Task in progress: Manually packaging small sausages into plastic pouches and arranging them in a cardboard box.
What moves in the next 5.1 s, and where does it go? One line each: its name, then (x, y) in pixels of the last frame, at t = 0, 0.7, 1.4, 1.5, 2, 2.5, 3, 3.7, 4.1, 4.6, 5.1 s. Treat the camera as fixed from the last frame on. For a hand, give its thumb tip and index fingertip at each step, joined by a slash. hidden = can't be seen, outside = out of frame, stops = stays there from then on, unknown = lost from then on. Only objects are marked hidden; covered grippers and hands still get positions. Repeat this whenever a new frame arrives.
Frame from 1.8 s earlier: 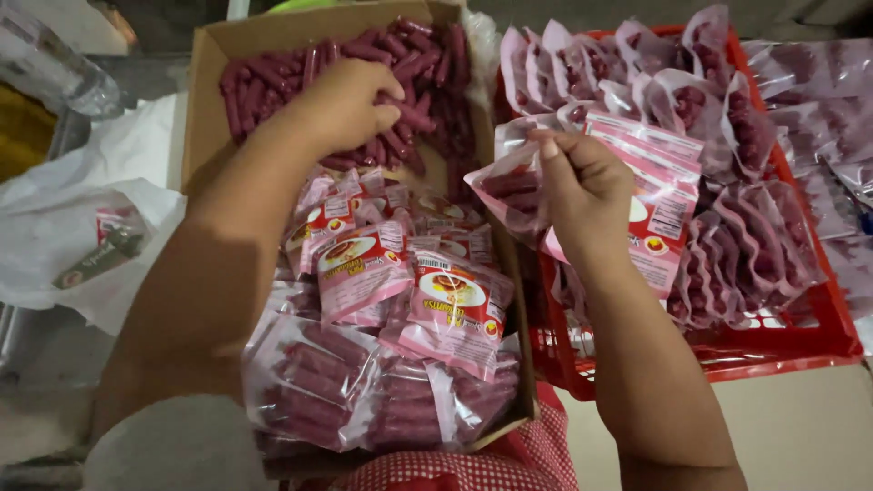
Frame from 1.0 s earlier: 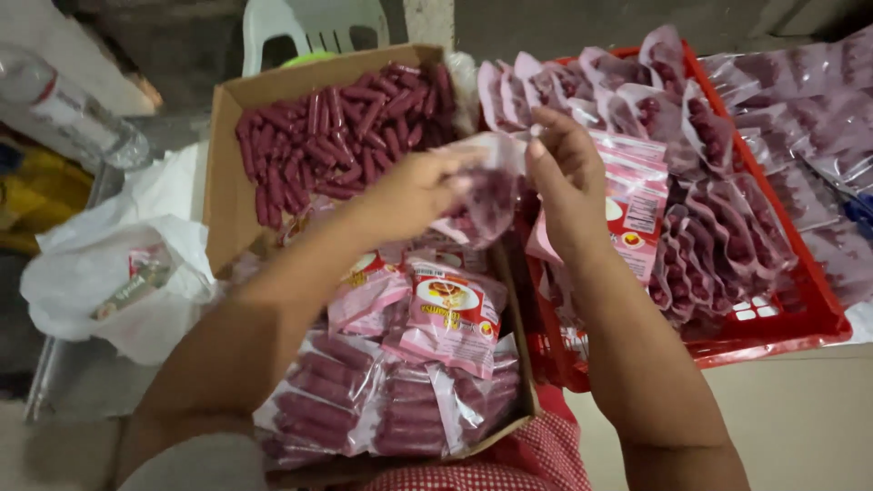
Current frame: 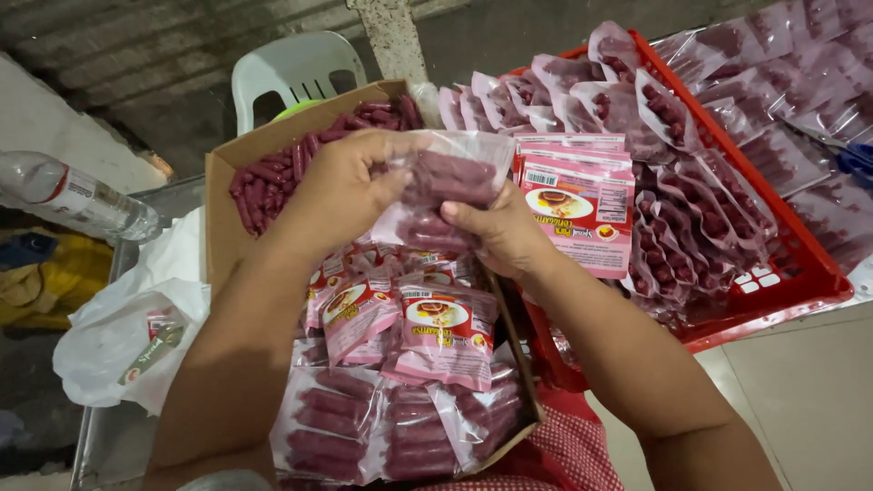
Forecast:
clear-backed pink plastic pouch: (447, 191) (436, 187) (377, 329) (373, 362) (368, 355) (370, 358) stops
pink printed plastic pouch: (576, 218) (576, 218) (576, 218) (576, 218) (576, 218) (549, 217) (501, 233) (332, 200) (390, 163) (457, 136) (473, 167)
first handful of small red sausages: (450, 175) (438, 174) (386, 301) (378, 340) stops
left hand: (407, 185)/(423, 152) (418, 177)/(401, 154) (336, 303)/(339, 313) (337, 337)/(330, 357) (314, 359)/(308, 340) (330, 364)/(331, 346) (370, 328)/(365, 272) (403, 195)/(377, 202) (448, 207)/(436, 197) (465, 139)/(459, 138) (459, 201)/(449, 190)
right hand: (436, 213)/(440, 176) (469, 166)/(439, 168) (488, 151)/(500, 164) (505, 142)/(521, 154) (572, 262)/(559, 233) (593, 251)/(587, 246) (544, 222)/(550, 221) (416, 156)/(407, 183) (435, 175)/(432, 169) (496, 134)/(496, 142) (530, 124)/(533, 122)

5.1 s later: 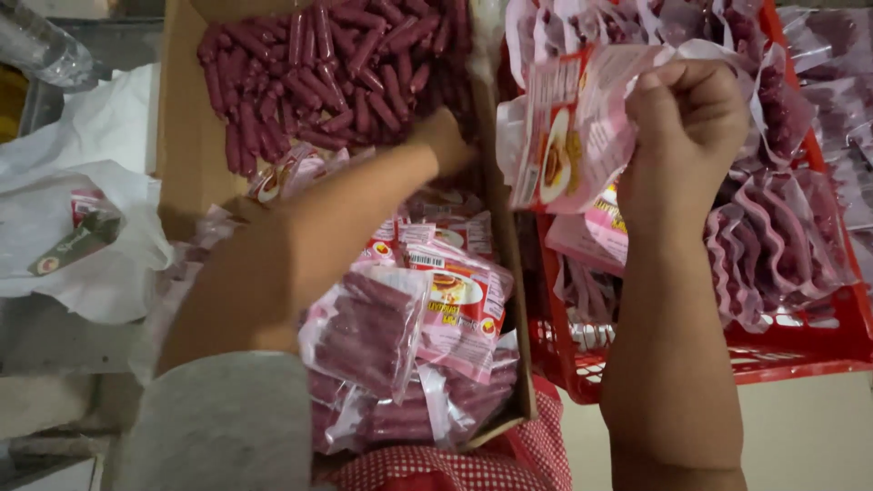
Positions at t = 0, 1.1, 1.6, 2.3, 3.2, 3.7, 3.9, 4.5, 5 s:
pink printed plastic pouch: (573, 130) (542, 195) (453, 199) (423, 204) (459, 151) (480, 154) (483, 163) (519, 183) (506, 192)
second handful of small red sausages: hidden (387, 112) (408, 206) (476, 141) (488, 178) (490, 179) (481, 177) (465, 183) (445, 190)
third handful of small red sausages: hidden hidden hidden hidden hidden (391, 70) (400, 66) (418, 110) (441, 166)
left hand: (480, 143)/(470, 126) (398, 110)/(418, 63) (438, 201)/(465, 151) (493, 116)/(483, 119) (384, 122)/(404, 99) (388, 91)/(389, 74) (378, 85)/(387, 57) (478, 181)/(490, 151) (424, 145)/(450, 144)
right hand: (640, 82)/(652, 81) (531, 126)/(518, 111) (488, 141)/(481, 114) (511, 118)/(500, 149) (530, 114)/(513, 136) (529, 119)/(511, 122) (524, 118)/(507, 120) (517, 121)/(496, 129) (520, 155)/(523, 88)

